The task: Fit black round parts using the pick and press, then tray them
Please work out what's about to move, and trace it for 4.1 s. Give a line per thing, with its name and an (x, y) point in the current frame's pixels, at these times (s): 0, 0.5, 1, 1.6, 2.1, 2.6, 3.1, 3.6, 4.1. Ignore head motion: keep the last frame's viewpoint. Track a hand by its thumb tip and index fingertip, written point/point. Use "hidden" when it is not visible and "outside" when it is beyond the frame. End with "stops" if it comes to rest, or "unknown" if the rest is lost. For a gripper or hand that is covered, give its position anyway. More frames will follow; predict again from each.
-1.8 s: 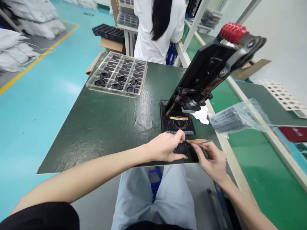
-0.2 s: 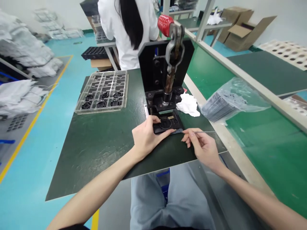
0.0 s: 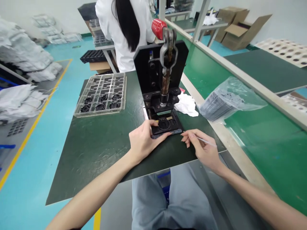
black round part: (164, 124) (164, 124) (164, 124) (164, 124) (164, 124) (164, 126) (166, 133) (117, 103) (110, 85)
thin metal pick: (201, 139) (220, 115) outside hidden hidden hidden hidden hidden hidden
press lever with red handle: (160, 29) (160, 29) (162, 26) (184, 97) (158, 32) stops
left hand: (169, 131)/(154, 125) (164, 135)/(144, 114) (163, 137)/(146, 110) (163, 137)/(146, 110) (163, 138)/(145, 111) (161, 136)/(144, 119) (156, 133)/(159, 130) (113, 103)/(119, 105) (111, 86)/(111, 86)
right hand: (190, 133)/(182, 137) (249, 91)/(205, 93) (161, 3)/(164, 36) (166, 104)/(178, 97) (178, 41)/(186, 69) (158, 127)/(172, 122) (162, 136)/(165, 125) (274, 103)/(268, 105) (201, 87)/(204, 82)

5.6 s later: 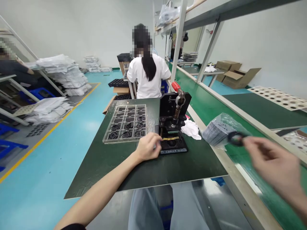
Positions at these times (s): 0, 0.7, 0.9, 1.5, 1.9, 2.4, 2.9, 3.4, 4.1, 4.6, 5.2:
black round part: (237, 139) (175, 167) stops
thin metal pick: hidden (178, 141) (180, 143) (186, 149) (189, 156) (189, 157) (185, 158) (186, 146) (182, 154) (183, 157) (193, 149)
left hand: (157, 142)/(161, 141) (174, 172)/(178, 162) (171, 168)/(178, 164) (178, 177)/(178, 160) (178, 176)/(178, 159) (178, 176)/(177, 159) (178, 175)/(178, 160) (178, 175)/(177, 159) stops
right hand: (239, 141)/(239, 143) (181, 136)/(178, 142) (177, 136)/(175, 142) (179, 150)/(180, 156) (181, 157)/(182, 163) (182, 159)/(183, 164) (180, 160)/(181, 166) (188, 153)/(180, 144) (185, 158)/(175, 154) (179, 159)/(179, 161) (188, 149)/(190, 155)

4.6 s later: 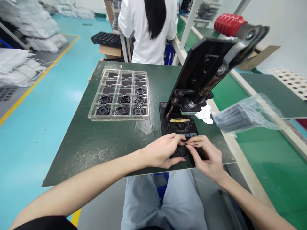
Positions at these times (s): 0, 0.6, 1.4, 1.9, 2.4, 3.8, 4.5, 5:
black round part: (182, 151) (182, 151) (181, 125) (181, 126) (181, 126) (181, 126) (183, 128) (130, 89)
thin metal pick: (196, 145) (210, 136) (211, 129) (223, 129) hidden outside hidden hidden
left hand: (185, 162)/(186, 144) (185, 162)/(186, 143) (188, 132)/(178, 118) (180, 134)/(171, 117) (177, 137)/(165, 107) (177, 137)/(164, 112) (174, 128)/(174, 126) (128, 87)/(131, 91)
right hand: (190, 146)/(190, 149) (203, 136)/(203, 142) (207, 130)/(201, 135) (224, 130)/(215, 126) unknown

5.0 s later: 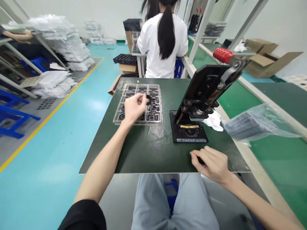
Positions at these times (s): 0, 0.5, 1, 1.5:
black round part: (148, 99) (139, 100) (143, 101) (144, 100)
thin metal pick: hidden (196, 160) (227, 140) (223, 139)
left hand: (147, 97)/(148, 101) (140, 100)/(136, 96) (141, 103)/(140, 102) (142, 104)/(140, 102)
right hand: (192, 153)/(193, 156) (192, 149)/(192, 153) (226, 134)/(211, 134) (227, 130)/(208, 133)

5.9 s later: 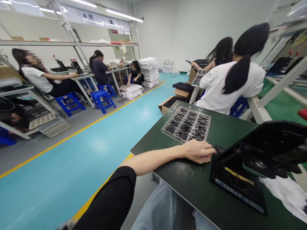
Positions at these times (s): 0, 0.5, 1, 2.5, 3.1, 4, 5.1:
black round part: hidden outside hidden (238, 224) (232, 220) (235, 223) (231, 216)
thin metal pick: hidden hidden hidden (256, 179) (269, 211) (264, 221) (274, 227)
left hand: (211, 155)/(213, 154) (211, 153)/(212, 154) (213, 153)/(215, 154) (229, 218)/(238, 205) (231, 218)/(240, 199) (234, 218)/(240, 201) (236, 218)/(237, 197)

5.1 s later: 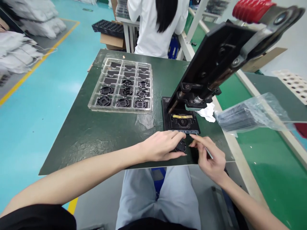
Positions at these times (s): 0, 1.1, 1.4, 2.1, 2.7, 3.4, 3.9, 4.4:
thin metal pick: (207, 151) (198, 145) (194, 148) (191, 148) (198, 141) (204, 138) (202, 140) (201, 143)
left hand: (185, 157)/(183, 140) (185, 157)/(182, 139) (185, 157)/(182, 138) (185, 157)/(182, 137) (185, 156)/(182, 138) (191, 154)/(189, 140) (189, 151)/(190, 143) (191, 152)/(188, 147)
right hand: (200, 143)/(192, 135) (195, 149)/(189, 148) (192, 150)/(194, 144) (193, 145)/(193, 150) (194, 144)/(193, 144) (196, 141)/(192, 140) (195, 144)/(190, 144) (194, 145)/(189, 144)

